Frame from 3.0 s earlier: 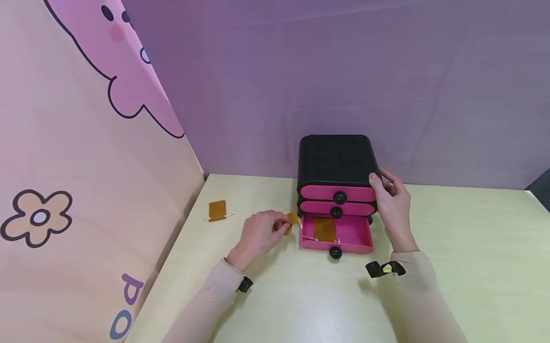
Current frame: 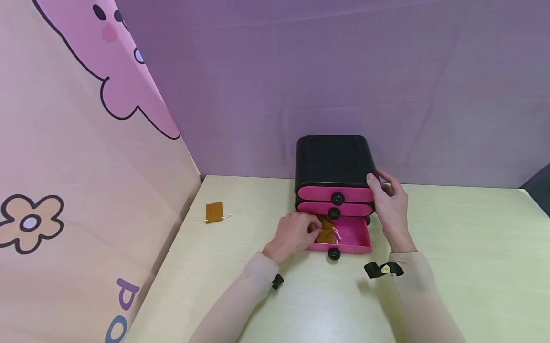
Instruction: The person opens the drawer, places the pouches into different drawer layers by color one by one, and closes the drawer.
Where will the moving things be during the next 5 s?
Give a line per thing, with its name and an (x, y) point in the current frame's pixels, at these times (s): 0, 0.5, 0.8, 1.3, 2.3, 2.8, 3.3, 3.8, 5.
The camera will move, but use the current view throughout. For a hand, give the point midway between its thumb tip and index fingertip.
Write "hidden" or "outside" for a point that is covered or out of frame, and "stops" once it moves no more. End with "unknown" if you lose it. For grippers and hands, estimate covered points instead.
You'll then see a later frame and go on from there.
left hand: (328, 228) (323, 231) (315, 231) (303, 230) (282, 225) (269, 224) (257, 222) (240, 216) (230, 218)

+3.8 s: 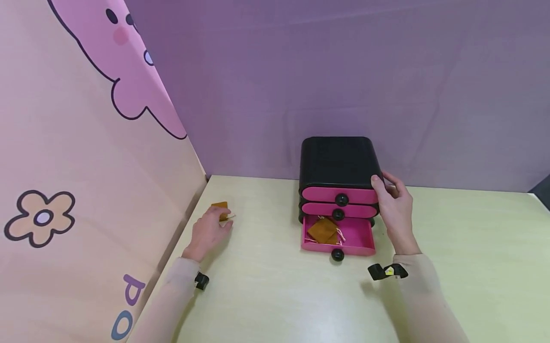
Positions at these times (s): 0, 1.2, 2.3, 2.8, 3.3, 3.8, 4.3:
mustard drawstring pouch: (221, 210) (221, 214) (223, 218) (225, 219) (227, 220) (234, 220) (242, 221)
left hand: (244, 216) (235, 218) (236, 222) (235, 223) (238, 222) (244, 222) (251, 223)

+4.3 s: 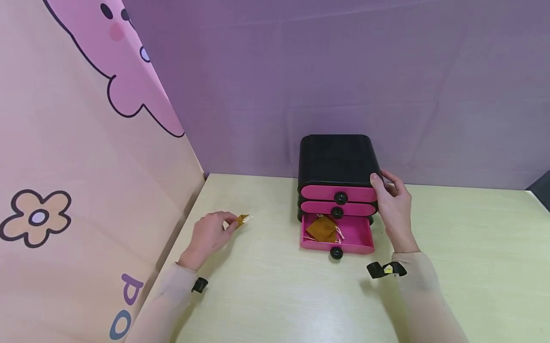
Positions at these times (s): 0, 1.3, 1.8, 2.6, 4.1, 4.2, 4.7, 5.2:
mustard drawstring pouch: (241, 220) (260, 223) (272, 225) (298, 228) (330, 227) (330, 230) (327, 227) (327, 227)
left hand: (250, 221) (268, 224) (280, 225) (305, 228) (334, 226) (334, 226) (335, 229) (333, 236)

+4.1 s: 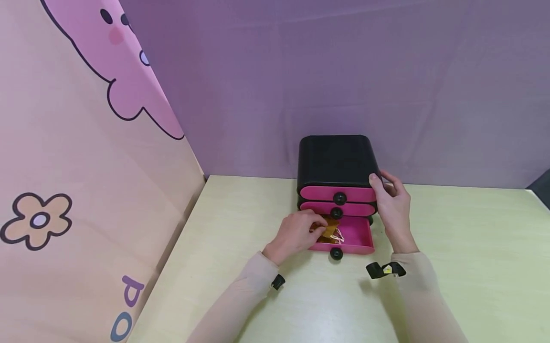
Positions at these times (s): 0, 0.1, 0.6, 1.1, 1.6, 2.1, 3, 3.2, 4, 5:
left hand: (333, 226) (334, 226) (335, 229) (333, 236) (334, 245) (347, 255) (345, 251) (346, 250) (347, 247) (345, 238)

